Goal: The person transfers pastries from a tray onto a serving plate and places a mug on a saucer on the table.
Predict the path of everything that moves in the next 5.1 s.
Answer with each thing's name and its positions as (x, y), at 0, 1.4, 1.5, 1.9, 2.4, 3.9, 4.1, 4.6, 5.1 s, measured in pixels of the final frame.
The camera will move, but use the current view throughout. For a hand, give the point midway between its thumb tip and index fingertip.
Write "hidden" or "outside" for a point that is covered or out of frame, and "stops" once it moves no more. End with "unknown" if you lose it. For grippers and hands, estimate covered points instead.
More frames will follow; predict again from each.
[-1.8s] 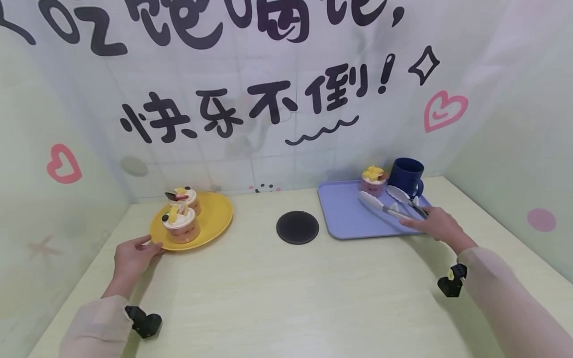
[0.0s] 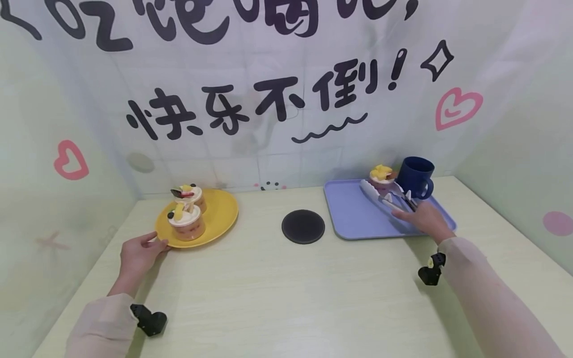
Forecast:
white and steel serving tongs: (397, 207) (396, 207) (397, 207) (397, 207) (395, 209) (385, 205) (383, 204) (376, 204) (364, 202)
cupcake with cream and yellow fruit topping: (381, 179) (382, 179) (382, 179) (381, 179) (380, 180) (367, 175) (365, 172) (356, 170) (341, 166)
right hand: (393, 215) (393, 214) (393, 214) (393, 216) (392, 216) (386, 215) (384, 213) (378, 213) (366, 210)

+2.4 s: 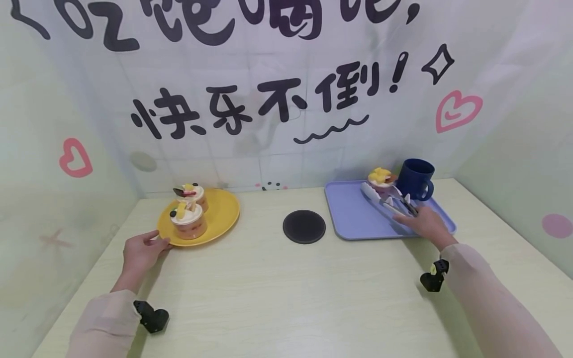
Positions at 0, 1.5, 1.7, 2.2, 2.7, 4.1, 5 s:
white and steel serving tongs: (396, 210) (386, 206) (384, 205) (377, 205) (365, 202) (342, 204) (324, 205)
cupcake with cream and yellow fruit topping: (381, 181) (368, 176) (366, 173) (357, 171) (343, 167) (317, 170) (300, 173)
right hand: (393, 217) (387, 215) (385, 214) (378, 213) (367, 211) (343, 212) (327, 214)

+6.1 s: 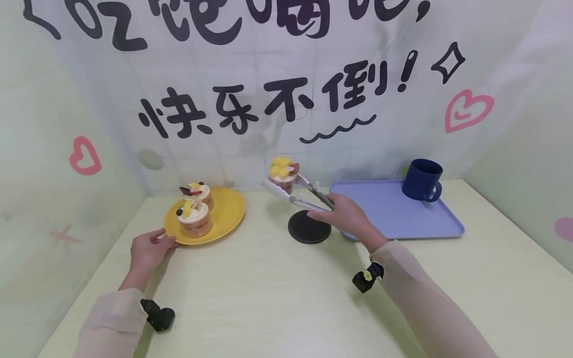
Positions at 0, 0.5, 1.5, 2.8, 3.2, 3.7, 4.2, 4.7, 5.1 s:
white and steel serving tongs: (307, 205) (297, 207) (284, 207) (257, 210) (253, 213) (250, 214) (249, 215) (251, 217) (256, 219)
cupcake with cream and yellow fruit topping: (283, 173) (273, 178) (258, 181) (231, 192) (227, 197) (223, 200) stops
right hand: (310, 213) (300, 215) (286, 213) (260, 216) (256, 217) (252, 219) (253, 220) (256, 221) (263, 223)

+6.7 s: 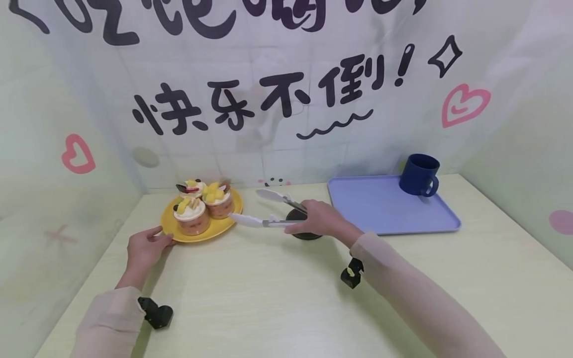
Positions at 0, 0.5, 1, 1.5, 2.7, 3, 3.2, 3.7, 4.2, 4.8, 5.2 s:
white and steel serving tongs: (278, 223) (299, 217) (317, 215) (330, 215) (365, 213) (375, 212) (381, 214) (390, 219) (395, 221) stops
right hand: (287, 224) (305, 219) (324, 212) (339, 220) (374, 210) (385, 210) (392, 211) (399, 219) (403, 225) stops

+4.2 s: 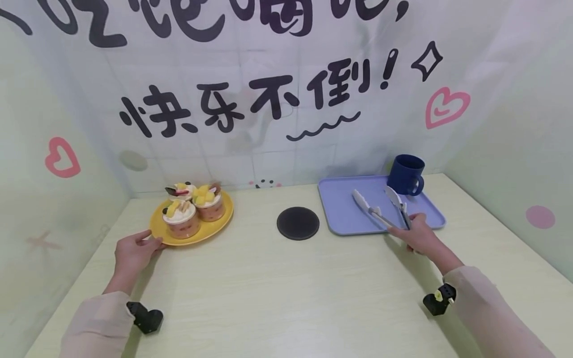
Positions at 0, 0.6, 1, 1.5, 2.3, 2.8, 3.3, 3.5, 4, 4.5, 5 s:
right hand: (391, 224) (390, 227) (393, 227) (397, 222) (410, 204) (415, 192) (413, 184) (415, 183) (412, 181) (410, 182) (406, 183)

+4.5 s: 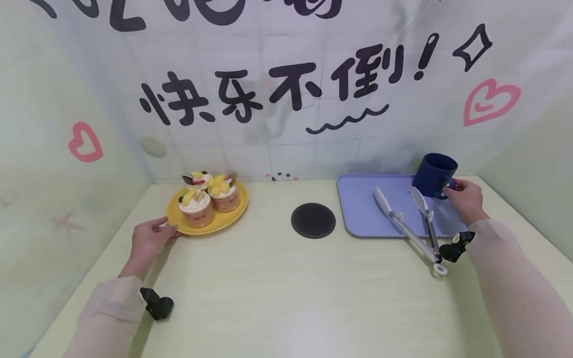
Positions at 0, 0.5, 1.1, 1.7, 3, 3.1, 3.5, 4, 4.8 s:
dark blue mug: (434, 175) (434, 176) (436, 177) (439, 180) (451, 187) (451, 187) (453, 183) (446, 174) (428, 169)
left hand: (164, 223) (163, 223) (163, 222) (163, 223) (164, 224) (163, 223) (166, 223) (181, 215) (264, 216)
right hand: (439, 185) (434, 185) (443, 187) (446, 188) (460, 194) (463, 192) (467, 189) (462, 179) (444, 173)

